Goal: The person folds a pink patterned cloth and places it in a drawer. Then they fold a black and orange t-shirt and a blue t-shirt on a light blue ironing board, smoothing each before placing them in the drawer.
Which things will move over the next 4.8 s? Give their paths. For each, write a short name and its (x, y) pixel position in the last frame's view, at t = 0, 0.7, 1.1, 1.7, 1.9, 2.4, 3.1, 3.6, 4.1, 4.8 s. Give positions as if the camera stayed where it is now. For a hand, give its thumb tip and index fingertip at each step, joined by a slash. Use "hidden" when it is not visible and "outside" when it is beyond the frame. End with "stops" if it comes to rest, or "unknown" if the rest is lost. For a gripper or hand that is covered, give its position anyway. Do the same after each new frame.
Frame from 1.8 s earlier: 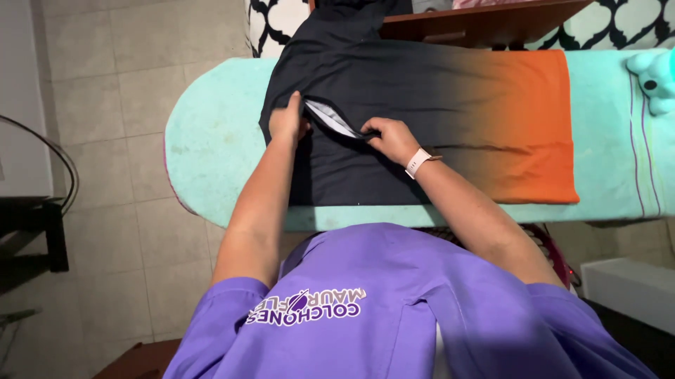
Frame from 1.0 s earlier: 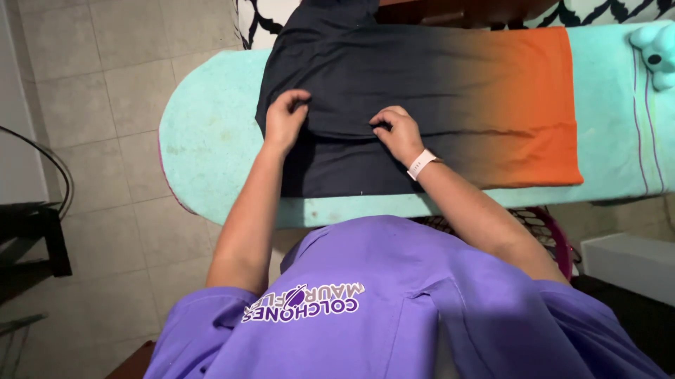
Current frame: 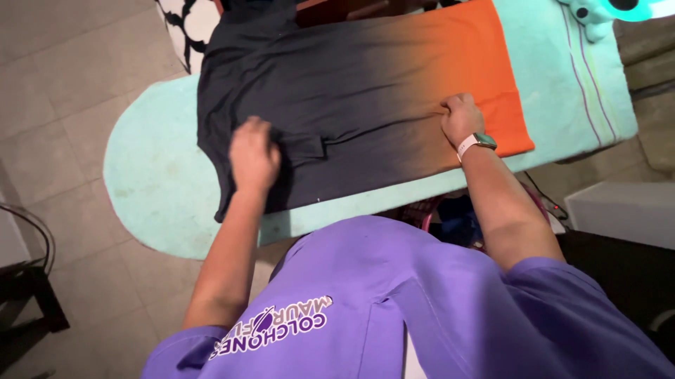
left hand: (271, 142)/(268, 124) (325, 132)/(323, 122) (312, 145)/(307, 139) (343, 148)/(349, 131) (381, 184)/(385, 154) (374, 188)/(375, 158) (283, 187)/(266, 172) (255, 154)/(239, 148) (260, 162)/(249, 153) (296, 176)/(296, 167)
right hand: (446, 113)/(443, 106) (503, 100)/(501, 95) (513, 99)/(515, 94) (491, 94)/(499, 87) (400, 165)/(402, 134) (485, 132)/(515, 108) (335, 182)/(319, 154) (322, 211)/(297, 187) stops

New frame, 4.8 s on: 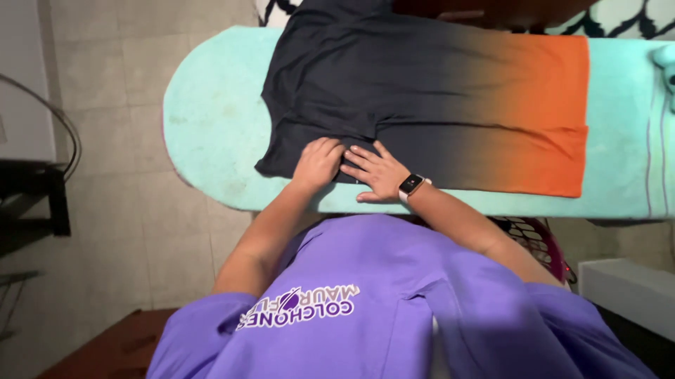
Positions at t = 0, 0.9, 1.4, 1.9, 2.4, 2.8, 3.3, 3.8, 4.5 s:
left hand: (343, 156)/(344, 147) (390, 155)/(399, 144) (390, 166)/(398, 138) (422, 173)/(433, 140) (421, 174)/(431, 141) (422, 173)/(432, 140) (421, 173)/(433, 140) (425, 179)/(434, 139) (416, 186)/(431, 152)
right hand: (356, 202)/(341, 169) (388, 179)/(393, 151) (481, 144)/(504, 118) (428, 167)/(443, 133) (518, 143)/(555, 125) (467, 166)/(489, 135) (455, 163)/(472, 129) (459, 155)/(471, 121) (459, 166)/(472, 120)

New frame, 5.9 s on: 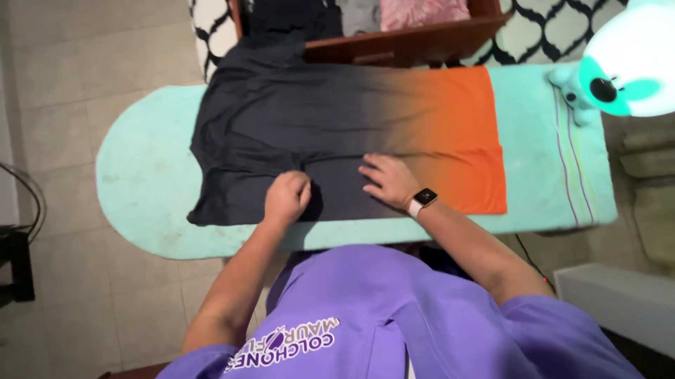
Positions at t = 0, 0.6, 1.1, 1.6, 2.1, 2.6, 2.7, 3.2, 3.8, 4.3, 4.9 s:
black and orange t-shirt: (346, 139) (346, 139) (342, 130) (332, 126) (338, 146) (342, 166) (342, 167) (353, 163) (349, 163) stops
left hand: (311, 186)/(309, 180) (237, 71)/(220, 60) (252, 64)/(248, 66) (236, 56)/(234, 50) (220, 92)/(215, 88) (243, 172)/(238, 163) (251, 171)/(238, 166) (248, 171)/(234, 180) (239, 156)/(229, 146) (280, 154)/(275, 128) (280, 156)/(268, 127)
right hand: (361, 189)/(358, 168) (412, 93)/(418, 83) (382, 71)/(396, 70) (397, 82)/(401, 68) (466, 108)/(470, 99) (484, 170)/(479, 164) (477, 172)/(475, 164) (310, 147)/(315, 143) (304, 155)/(308, 131) (282, 163)/(279, 134) (301, 144)/(309, 113)

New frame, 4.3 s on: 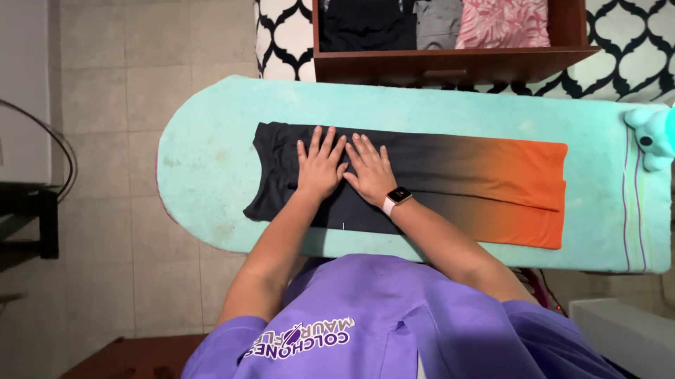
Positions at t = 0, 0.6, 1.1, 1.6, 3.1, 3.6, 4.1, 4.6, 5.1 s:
black and orange t-shirt: (409, 184) (409, 184) (409, 184) (409, 184) (409, 184) (409, 184) (409, 184) (409, 184) (395, 179)
left hand: (344, 165)/(344, 138) (345, 167)/(335, 136) (375, 192)/(389, 168) (386, 181)/(397, 169) (426, 197)/(420, 159) stops
right hand: (345, 174)/(346, 145) (365, 156)/(377, 126) (410, 191)/(417, 164) (526, 189)/(521, 169) (421, 170)/(428, 139) (497, 155)/(522, 131) (430, 175)/(439, 146) (517, 165)/(537, 146) (533, 177)/(558, 180)

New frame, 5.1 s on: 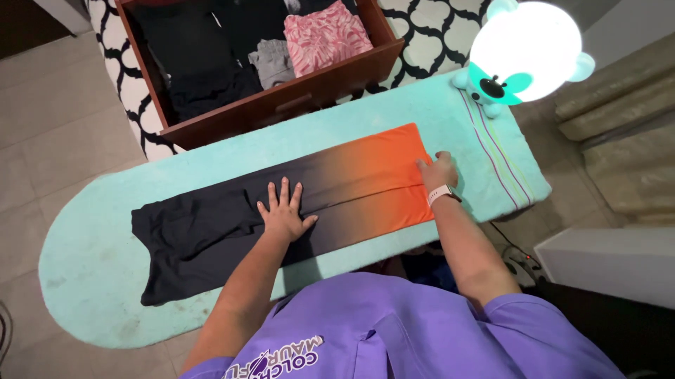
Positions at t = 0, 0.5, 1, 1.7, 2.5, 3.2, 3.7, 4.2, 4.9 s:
black and orange t-shirt: (290, 211) (293, 215) (269, 220) (260, 224) stops
left hand: (315, 218)/(299, 186) (328, 206)/(320, 186) (314, 176)/(316, 178) (292, 205)/(279, 199) (294, 225)/(284, 203) (300, 239)/(284, 207) stops
right hand: (415, 160)/(438, 154) (400, 170)/(410, 167) (315, 198)/(319, 183) (310, 229)/(305, 199) (302, 230)/(299, 201) (307, 172)/(318, 144) (301, 209)/(307, 179) (290, 205)/(292, 177) (326, 184)/(333, 159)

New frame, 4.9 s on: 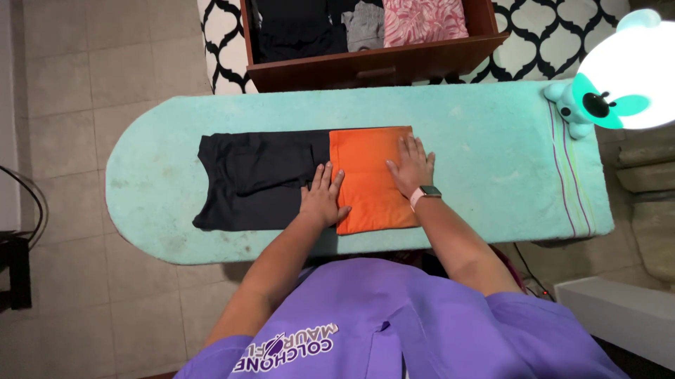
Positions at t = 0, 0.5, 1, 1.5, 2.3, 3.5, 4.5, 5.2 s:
black and orange t-shirt: (310, 180) (310, 180) (290, 183) (268, 180) (273, 171) (327, 155) (330, 152) (333, 151)
left hand: (350, 207)/(341, 172) (373, 201)/(366, 173) (338, 162)/(339, 151) (225, 175)/(222, 169) (248, 186)/(250, 183) (280, 128)/(262, 114) (293, 157)/(285, 156) (289, 128)/(286, 133)
right hand: (386, 161)/(400, 139) (393, 188)/(414, 175) (337, 189)/(336, 162) (282, 217)/(272, 188) (247, 233)/(246, 177) (384, 117)/(389, 106) (368, 158)/(376, 163) (378, 124)/(381, 126)

